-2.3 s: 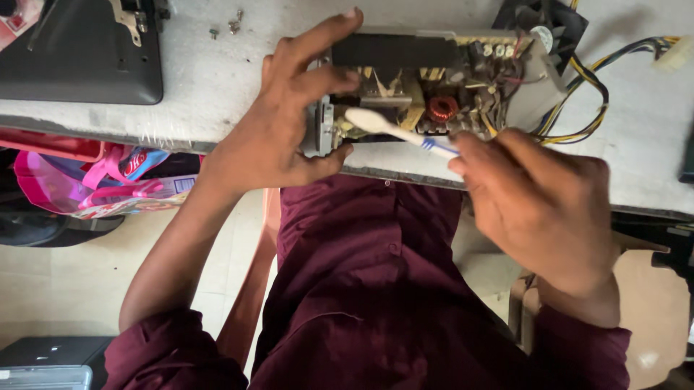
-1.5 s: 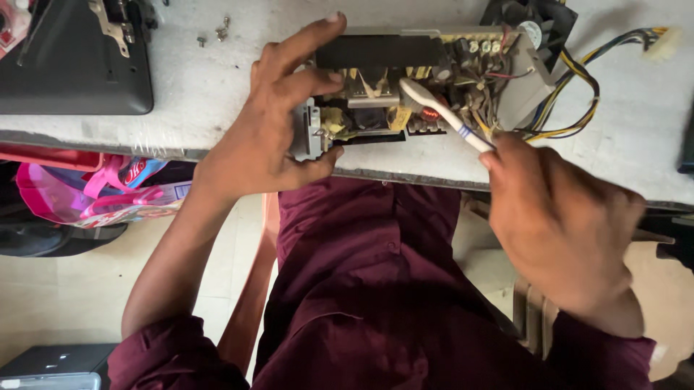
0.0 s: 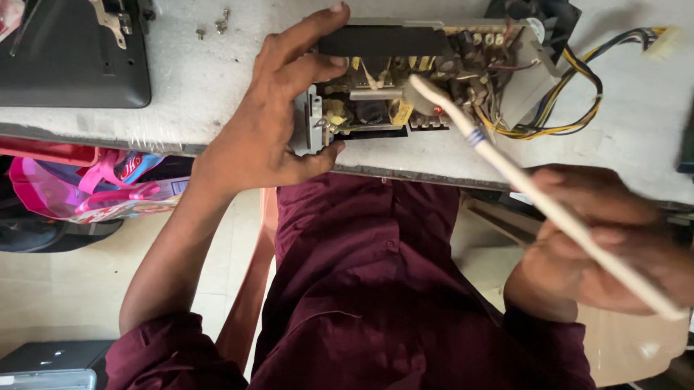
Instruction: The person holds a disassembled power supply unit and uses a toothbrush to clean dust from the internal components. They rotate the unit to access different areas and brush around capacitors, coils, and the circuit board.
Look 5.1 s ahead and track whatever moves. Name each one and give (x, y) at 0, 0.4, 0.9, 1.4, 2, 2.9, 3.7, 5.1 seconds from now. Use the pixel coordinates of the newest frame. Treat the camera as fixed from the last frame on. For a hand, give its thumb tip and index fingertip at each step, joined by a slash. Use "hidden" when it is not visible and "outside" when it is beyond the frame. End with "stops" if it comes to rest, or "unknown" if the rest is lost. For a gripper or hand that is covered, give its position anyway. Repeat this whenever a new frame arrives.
white toothbrush with blue stripes: (520, 182) (463, 174) (448, 183) (516, 189) (497, 125) (410, 139) (375, 171) (375, 200)
left hand: (343, 145)/(335, 68) (344, 144)/(335, 65) (342, 144)/(342, 69) (341, 146)/(336, 65) (342, 144)/(333, 64) (339, 147)/(337, 61) (338, 149)/(328, 57) (331, 152)/(318, 42)
right hand: (576, 223)/(602, 202) (455, 214)/(490, 203) (438, 227)/(466, 217) (545, 255)/(575, 234) (564, 143)/(553, 136) (416, 190)/(434, 159) (380, 229)/(397, 201) (377, 250)/(389, 222)

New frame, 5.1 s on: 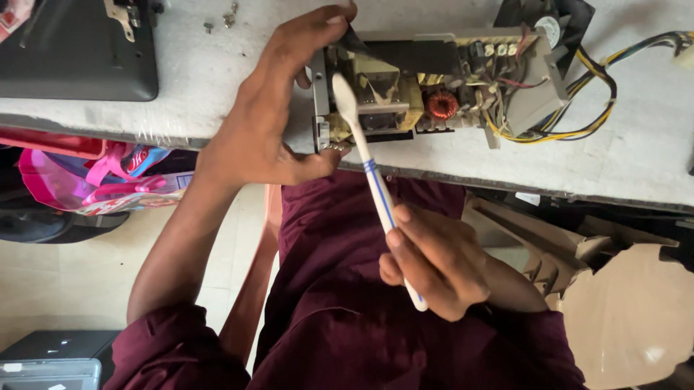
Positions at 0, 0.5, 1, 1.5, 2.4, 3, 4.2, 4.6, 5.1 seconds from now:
white toothbrush with blue stripes: (381, 197) (375, 200) (389, 178) (388, 185) (551, 177) (540, 149) (532, 149) (501, 132) (487, 136)
open power supply unit with wires: (434, 85) (437, 86) (435, 86) (431, 85) (434, 78) (430, 88) (428, 105) stops
left hand: (338, 148)/(326, 36) (338, 151)/(331, 34) (339, 149)/(330, 37) (340, 149)/(329, 38) (341, 142)/(323, 33) (349, 148)/(356, 73) (368, 78)/(358, 85) (364, 73)/(361, 78) (360, 72)/(355, 84)
right hand: (382, 248)/(394, 220) (400, 249)/(407, 227) (391, 237)/(402, 212) (398, 252)/(411, 230) (609, 223)/(604, 205) (584, 179)/(599, 164) (584, 173)/(583, 156) (571, 164)/(572, 141) (549, 166)/(549, 152)

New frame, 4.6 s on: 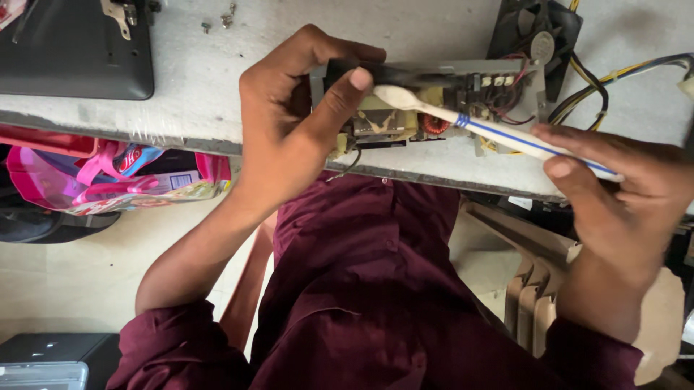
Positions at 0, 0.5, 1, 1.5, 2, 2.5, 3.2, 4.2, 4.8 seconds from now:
white toothbrush with blue stripes: (499, 133) (485, 137) (489, 172) (548, 142) (504, 142) (450, 138) (439, 140) (469, 152) (521, 168)
open power supply unit with wires: (429, 104) (428, 102) (428, 99) (432, 99) (432, 88) (432, 78) (427, 79) (432, 78) (433, 74)
left hand: (366, 73)/(362, 78) (362, 72)/(356, 83) (361, 70)/(355, 84) (364, 65)/(358, 77) (361, 111)/(354, 50) (347, 81)/(353, 35) (343, 73)/(349, 28) stops
right hand: (567, 164)/(568, 141) (546, 166)/(546, 153) (570, 181)/(564, 169) (614, 174)/(608, 158) (552, 172)/(563, 154) (467, 196)/(493, 159) (452, 195)/(468, 161) (491, 204)/(503, 174) (564, 227)/(572, 199)

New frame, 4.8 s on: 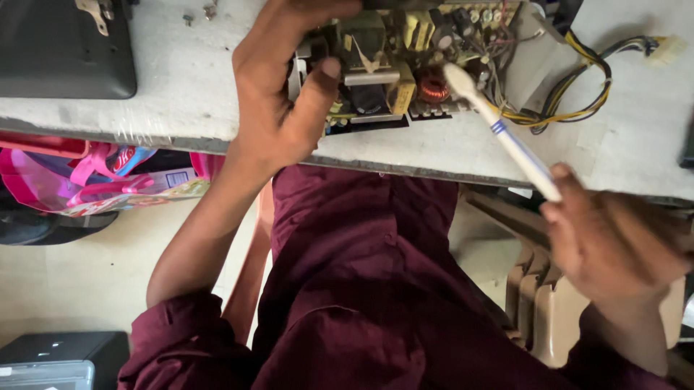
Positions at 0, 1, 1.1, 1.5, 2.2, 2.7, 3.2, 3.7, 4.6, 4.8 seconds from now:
white toothbrush with blue stripes: (520, 156) (570, 172) (544, 171) (576, 135) (544, 135) (534, 169) (476, 132) (518, 161) (526, 157) (529, 170)
left hand: (332, 60)/(340, 15) (334, 57)/(338, 17) (335, 56)/(341, 16) (334, 57)/(342, 11) (328, 54)/(332, 12) (333, 56)/(330, 14) (331, 58)/(334, 21) stops
right hand: (566, 215)/(573, 186) (597, 209)/(598, 197) (593, 183)/(591, 174) (621, 152)/(612, 141) (595, 142)/(592, 132) (568, 211)/(574, 186) (507, 169)/(522, 151) (564, 187)/(556, 159) (525, 192)/(540, 170) (513, 176)/(523, 163)

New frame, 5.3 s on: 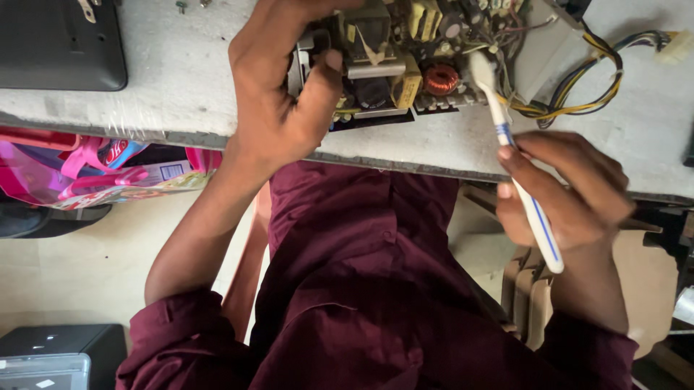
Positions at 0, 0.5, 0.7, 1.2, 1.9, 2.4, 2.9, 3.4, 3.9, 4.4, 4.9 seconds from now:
white toothbrush with blue stripes: (513, 160) (537, 188) (514, 157) (510, 167) (515, 168) (509, 169) (513, 193) (525, 169) (509, 198) (484, 167) (499, 167)
left hand: (336, 53)/(344, 11) (331, 53)/(341, 12) (336, 53)/(346, 10) (329, 63)/(343, 16) (333, 67)/(344, 19) (336, 68)/(344, 19) (334, 69)/(342, 16) (335, 72)/(344, 22) (336, 74)/(343, 22) (342, 79)/(350, 24) (338, 81)/(352, 20)
right hand: (511, 171)/(515, 159) (516, 181)/(522, 166) (509, 174)/(514, 156) (499, 177)/(501, 156) (505, 182)/(507, 164) (495, 175)/(499, 154) (507, 198)/(504, 171) (506, 192)/(507, 168) (494, 203)/(495, 168) (490, 177)/(485, 157) (481, 172)/(479, 146)

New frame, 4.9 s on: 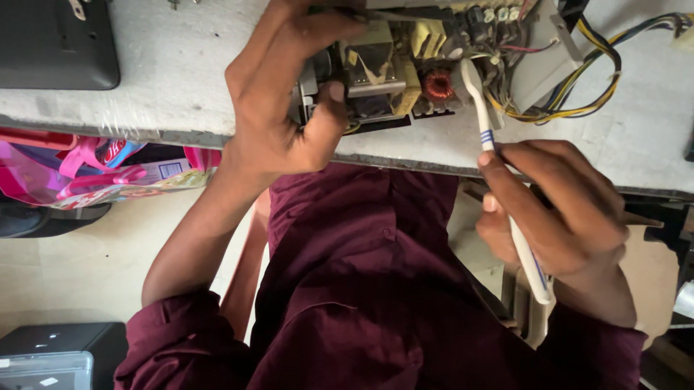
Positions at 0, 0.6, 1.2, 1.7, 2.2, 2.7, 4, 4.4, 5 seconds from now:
white toothbrush with blue stripes: (498, 171) (458, 193) (439, 218) (469, 182) (528, 154) (572, 90) (591, 103) (578, 104) (557, 129)
right hand: (480, 176)/(477, 150) (456, 207)/(452, 177) (441, 218)/(442, 179) (438, 193)/(444, 148) (525, 173)/(538, 154) (615, 110)/(615, 96) (637, 132)/(630, 112) (627, 128)/(623, 108) (614, 141)/(611, 124)

